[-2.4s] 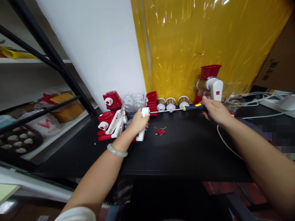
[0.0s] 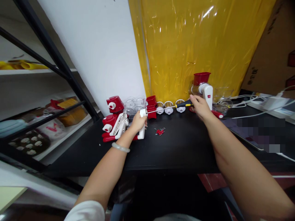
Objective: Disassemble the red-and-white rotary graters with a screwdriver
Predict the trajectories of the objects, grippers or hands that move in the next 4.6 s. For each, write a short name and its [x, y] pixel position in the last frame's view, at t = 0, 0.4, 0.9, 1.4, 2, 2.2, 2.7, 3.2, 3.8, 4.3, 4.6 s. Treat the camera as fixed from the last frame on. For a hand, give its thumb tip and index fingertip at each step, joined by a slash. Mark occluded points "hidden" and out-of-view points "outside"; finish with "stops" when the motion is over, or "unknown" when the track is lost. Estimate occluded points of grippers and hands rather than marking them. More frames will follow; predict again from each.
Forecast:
right hand: [189, 95]/[188, 102] [191, 94]/[188, 102] [189, 96]/[189, 99] [188, 96]/[188, 101] [190, 95]/[190, 100] [188, 96]/[191, 99] [190, 93]/[189, 99] [193, 92]/[192, 100] [194, 92]/[192, 99] [193, 92]/[190, 100] [194, 94]/[191, 97]

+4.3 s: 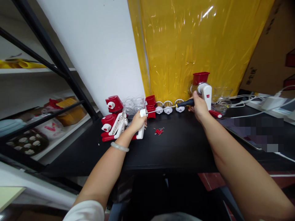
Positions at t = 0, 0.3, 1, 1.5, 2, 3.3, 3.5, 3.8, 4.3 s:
white crank arm with red grip: [142, 126] [142, 126] [142, 124] [139, 117] [136, 114] [136, 113] [137, 113] [138, 113] [141, 114]
left hand: [147, 120]/[146, 114] [147, 120]/[146, 114] [146, 118]/[145, 112] [142, 113]/[137, 106] [141, 111]/[132, 107] unknown
right hand: [192, 91]/[189, 100] [193, 94]/[190, 97] [200, 89]/[191, 96] [203, 89]/[194, 97] [206, 86]/[194, 95] [196, 99]/[195, 100] [195, 95]/[194, 102] [201, 93]/[195, 102] [202, 94]/[198, 102]

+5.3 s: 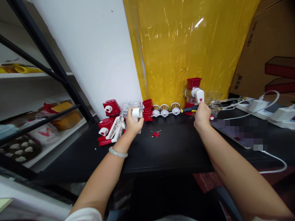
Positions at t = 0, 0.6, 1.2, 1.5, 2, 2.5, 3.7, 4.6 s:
black-and-yellow screwdriver: [179, 111] [180, 113] [182, 111] [175, 117] [175, 124] stops
white crank arm with red grip: [137, 116] [142, 118] [145, 125] [143, 128] [144, 129] [146, 120] [138, 118] [143, 135]
left hand: [142, 116]/[137, 110] [153, 119]/[145, 112] [153, 125]/[149, 120] [153, 122]/[147, 118] [147, 112]/[147, 118] [149, 119]/[147, 115] [136, 113]/[138, 109] [158, 130]/[157, 125]
right hand: [200, 101]/[198, 107] [201, 100]/[199, 107] [193, 102]/[192, 106] [180, 111]/[183, 113] [178, 124]/[178, 121] [148, 118]/[148, 123] [160, 111]/[161, 117] [163, 114]/[164, 116]

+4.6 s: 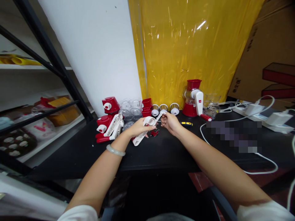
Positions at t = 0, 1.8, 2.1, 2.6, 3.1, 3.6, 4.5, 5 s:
white crank arm with red grip: [142, 133] hidden [138, 138] [141, 133] [141, 133] [141, 132] [149, 126] [151, 127]
flat white crank cover: [158, 118] hidden hidden [149, 121] [149, 121] [148, 120] [153, 121] [155, 122]
right hand: [162, 114]/[163, 116] [143, 129]/[142, 128] [145, 130]/[146, 130] [152, 124]/[154, 123] [152, 124]/[153, 125] [155, 124]/[156, 125] [156, 121]/[157, 114] [156, 124]/[156, 119]

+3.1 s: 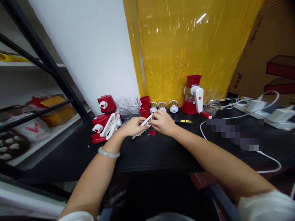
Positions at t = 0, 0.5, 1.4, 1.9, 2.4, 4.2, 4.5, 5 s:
white crank arm with red grip: [138, 133] [139, 131] [147, 125] [149, 126] [153, 126] [132, 130] [131, 131] [129, 134]
flat white crank cover: [147, 120] [146, 119] [151, 119] [152, 121] [153, 122] hidden hidden hidden
left hand: [149, 127]/[150, 126] [147, 125]/[148, 122] [151, 126]/[153, 120] [152, 130]/[152, 116] [154, 132]/[152, 117] [134, 128]/[133, 126] [135, 127]/[131, 122] [135, 120]/[131, 118]
right hand: [150, 123]/[151, 123] [153, 123]/[154, 123] [154, 120]/[154, 112] [154, 123]/[154, 117] [156, 122]/[153, 119] [137, 134]/[136, 131] [137, 136]/[137, 133] [190, 87]/[188, 84]

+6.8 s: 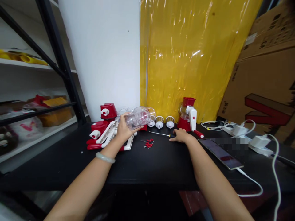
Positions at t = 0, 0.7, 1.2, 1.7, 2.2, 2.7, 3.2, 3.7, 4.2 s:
black-and-yellow screwdriver: [169, 136] [175, 121] [175, 121] [175, 120] [173, 119] [171, 118] [172, 119] [173, 119] [173, 117]
clear plastic grater housing: [140, 117] [141, 121] [137, 121] [138, 121] [139, 122] [138, 122] [139, 122] [140, 124] [141, 124]
left hand: [138, 126]/[128, 113] [138, 125]/[131, 115] [132, 126]/[132, 116] [136, 126]/[134, 116] [134, 127]/[135, 117] [133, 126]/[133, 116] [134, 127]/[135, 117] [136, 128]/[137, 118] [137, 128]/[136, 117]
right hand: [170, 140]/[173, 134] [182, 116]/[185, 123] [185, 114]/[188, 117] [185, 113]/[188, 118] [190, 112]/[186, 117] [184, 114]/[186, 114] [188, 112]/[184, 117] [193, 114]/[186, 114] [188, 113]/[189, 115]

